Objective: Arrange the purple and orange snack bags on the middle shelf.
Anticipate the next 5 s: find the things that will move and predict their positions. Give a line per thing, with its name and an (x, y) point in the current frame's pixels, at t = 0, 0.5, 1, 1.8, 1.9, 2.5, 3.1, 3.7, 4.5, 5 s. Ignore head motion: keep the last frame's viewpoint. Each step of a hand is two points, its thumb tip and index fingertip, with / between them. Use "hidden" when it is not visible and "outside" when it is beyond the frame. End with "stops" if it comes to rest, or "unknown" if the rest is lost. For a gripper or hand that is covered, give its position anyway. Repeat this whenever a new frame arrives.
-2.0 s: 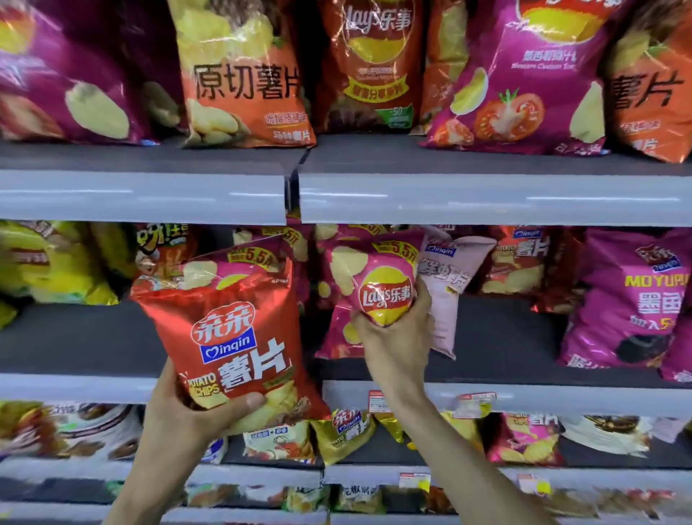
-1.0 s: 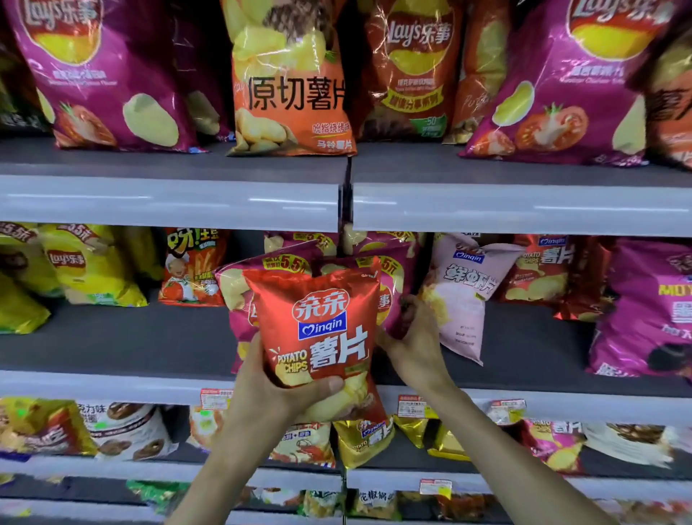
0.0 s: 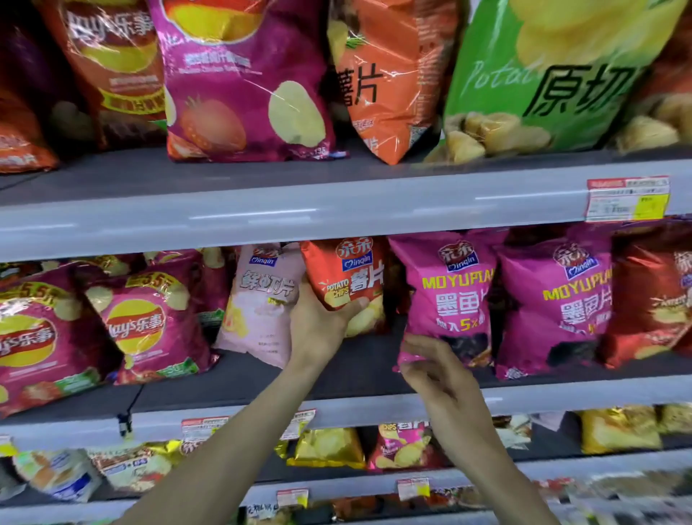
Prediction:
red Qinqin potato chip bag: (348, 284) (366, 280) (361, 254) stops
pink Moyupian snack bag: (449, 300) (449, 300) (449, 300) (444, 294) (444, 297) (423, 302) (375, 310) (304, 335) (418, 369) (684, 355)
red Qinqin potato chip bag: (649, 300) (649, 300) (649, 300) (649, 300) (657, 290) (659, 294) outside (452, 312) (515, 295) (515, 295)
left hand: (367, 301)/(327, 281) (384, 303)/(360, 284) (380, 379)/(365, 327) (485, 331)/(430, 292) (486, 323)/(433, 289) (470, 324)/(409, 296) (409, 338)/(369, 300) (329, 373)/(298, 331) (448, 411)/(388, 353) outside/(674, 320)
right hand: (406, 366)/(404, 343) (443, 375)/(441, 351) (479, 386)/(491, 360) (648, 340)/(687, 305) (663, 340)/outside (654, 315)/outside outside (419, 341)/(500, 304) (494, 360)/(506, 327) outside

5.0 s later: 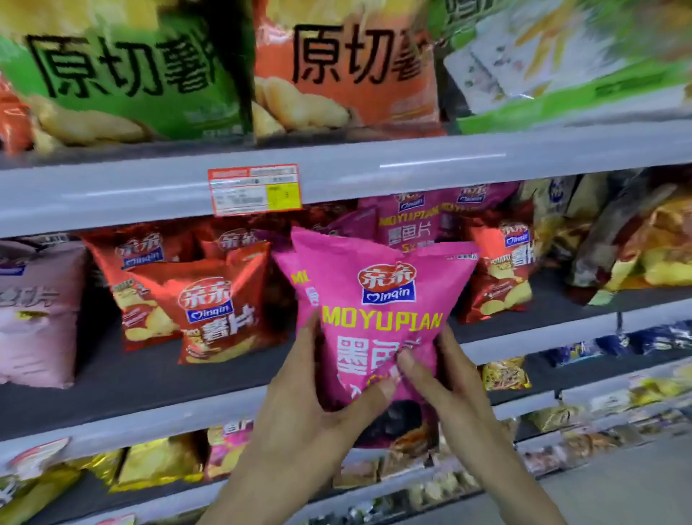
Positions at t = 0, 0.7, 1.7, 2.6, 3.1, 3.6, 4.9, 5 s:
pink Moyupian snack bag: (381, 336) (450, 256) (447, 264) stops
pink Moyupian snack bag: (297, 276) (297, 276) (333, 285) (347, 289) (322, 292) (234, 357) (342, 326) (380, 314)
red Qinqin potato chip bag: (502, 265) (502, 265) (502, 265) (511, 259) (571, 250) (426, 282) hidden hidden
left hand: (401, 387)/(348, 305) (434, 296)/(399, 251) (362, 335)/(303, 296) (384, 328)/(311, 284) (371, 338)/(306, 297) (291, 413)/(218, 361) (387, 383)/(309, 324) (426, 367)/(335, 306)
right hand: (391, 356)/(403, 305) (439, 290)/(458, 242) (464, 311)/(472, 276) (505, 279)/(520, 250) (557, 277)/(585, 237) (411, 323)/(452, 272) (402, 340)/(397, 298) (426, 363)/(420, 304)

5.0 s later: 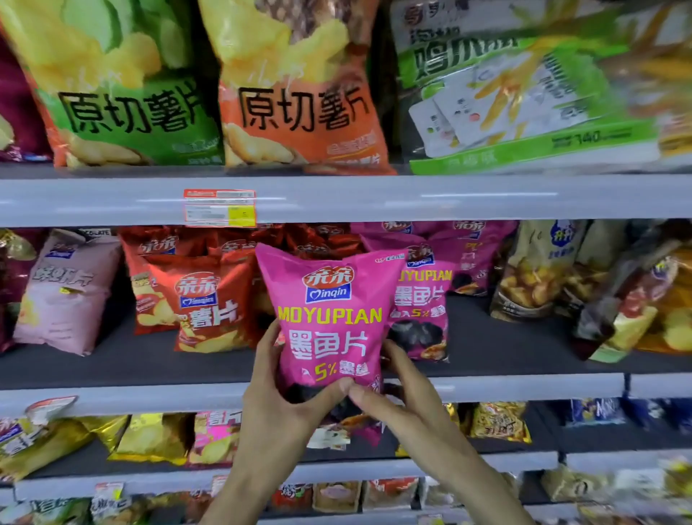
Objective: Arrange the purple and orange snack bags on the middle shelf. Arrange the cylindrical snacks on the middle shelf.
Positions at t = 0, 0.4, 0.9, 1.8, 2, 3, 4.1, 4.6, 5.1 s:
pink Moyupian snack bag: (419, 300) (419, 300) (422, 290) (402, 295) (414, 304) stops
pink Moyupian snack bag: (330, 330) (484, 329) (520, 297) (494, 296) stops
yellow-orange Oishi spicy chip bag: (670, 314) (670, 314) (670, 314) (670, 314) (670, 314) (670, 314) outside outside outside
left hand: (356, 385)/(291, 317) (513, 377)/(451, 305) (462, 334)/(410, 277) (429, 363)/(404, 307) (447, 383)/(436, 339) outside outside/(675, 291) outside outside
right hand: (352, 380)/(368, 326) (489, 393)/(503, 331) (547, 330)/(547, 291) (526, 333)/(525, 301) (545, 361)/(551, 326) outside outside outside outside

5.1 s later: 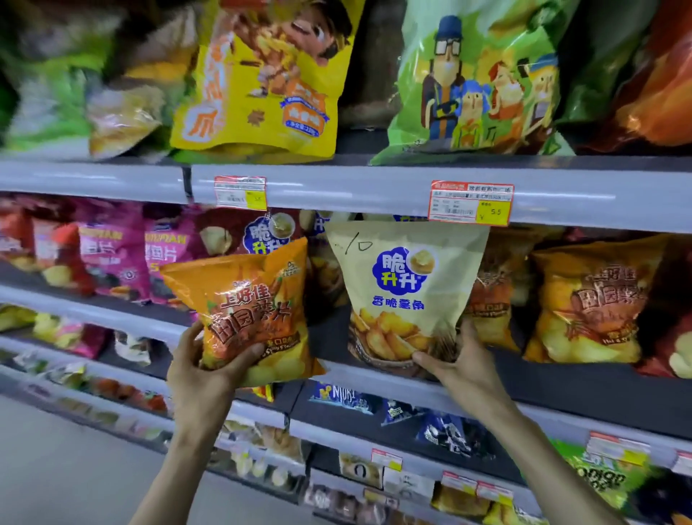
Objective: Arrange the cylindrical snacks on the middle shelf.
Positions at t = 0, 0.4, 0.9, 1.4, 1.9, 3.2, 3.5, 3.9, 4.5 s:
yellow-orange Oishi spicy chip bag: (249, 316) (221, 330) (323, 329) (462, 300) (456, 316) stops
cream potato wedge pouch marked 10: (402, 292) (337, 278) (322, 291) stops
left hand: (267, 348)/(218, 319) (232, 370)/(191, 334) (321, 372)/(286, 315) (457, 336)/(420, 287) (442, 362)/(423, 323) outside outside (661, 413)/(600, 340) (624, 323)/(553, 288)
right hand: (411, 354)/(439, 325) (341, 337)/(365, 310) (374, 345)/(382, 315) (461, 356)/(489, 318) (462, 365)/(484, 337) outside outside outside outside

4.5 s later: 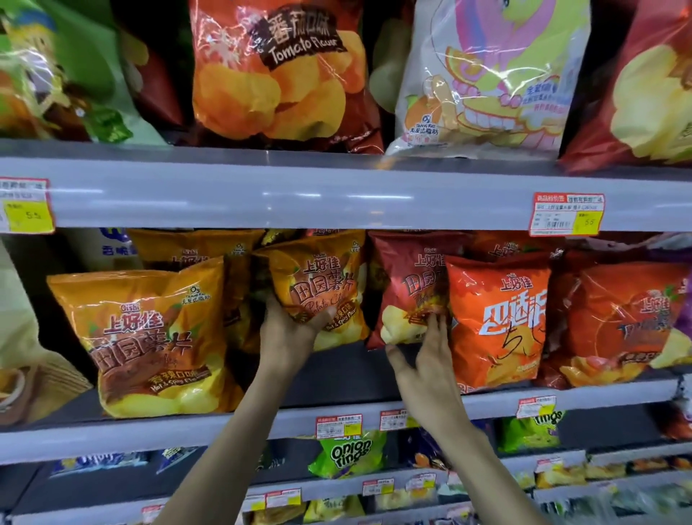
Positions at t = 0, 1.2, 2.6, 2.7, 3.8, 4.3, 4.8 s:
yellow-orange Oishi spicy chip bag: (319, 288) (291, 340) (391, 304) (401, 301) (415, 287) (413, 285) (430, 272)
dark red Oishi chip bag: (413, 288) (405, 279) (318, 289) stops
left hand: (336, 310)/(289, 285) (302, 373)/(257, 342) (404, 324)/(358, 295) (414, 324)/(374, 296) (403, 334)/(391, 292) (381, 337)/(390, 303) (411, 366)/(405, 330)
right hand: (390, 344)/(435, 308) (386, 329)/(427, 297) (389, 386)/(416, 342) (396, 380)/(423, 336) (389, 351)/(408, 317) (386, 355)/(412, 313) (443, 389)/(436, 363)

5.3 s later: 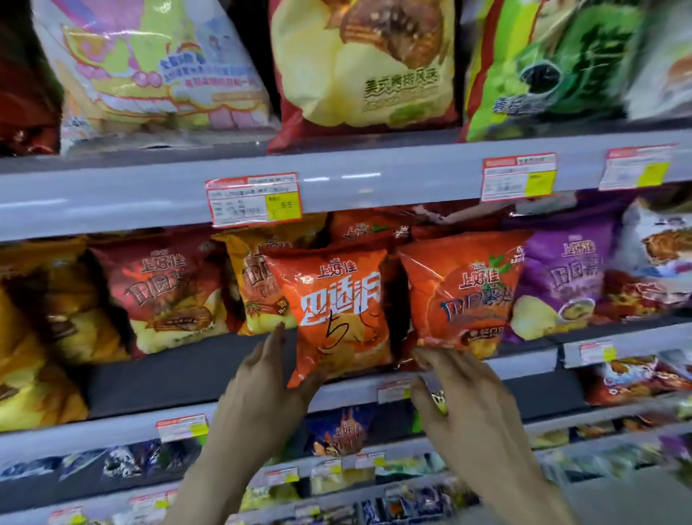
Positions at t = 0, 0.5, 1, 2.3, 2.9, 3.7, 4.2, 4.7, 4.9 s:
bright orange Oishi bag marked 5: (335, 312) (340, 308) (264, 319) (496, 299) (474, 297) stops
red-orange Oishi tomato chip bag: (463, 296) (467, 298) (443, 300) (351, 306) stops
left hand: (327, 364)/(280, 314) (363, 335)/(304, 304) (284, 361)/(235, 333) (502, 329)/(450, 300) (479, 329)/(433, 295) (470, 439)/(462, 418) (577, 462)/(551, 413) (636, 380)/(590, 326) (602, 340)/(538, 295)
right hand: (417, 379)/(416, 354) (476, 341)/(504, 296) (447, 344)/(465, 302) (533, 340)/(538, 307) (504, 337)/(501, 308) (542, 432)/(547, 394) (664, 494)/(660, 451) outside outside

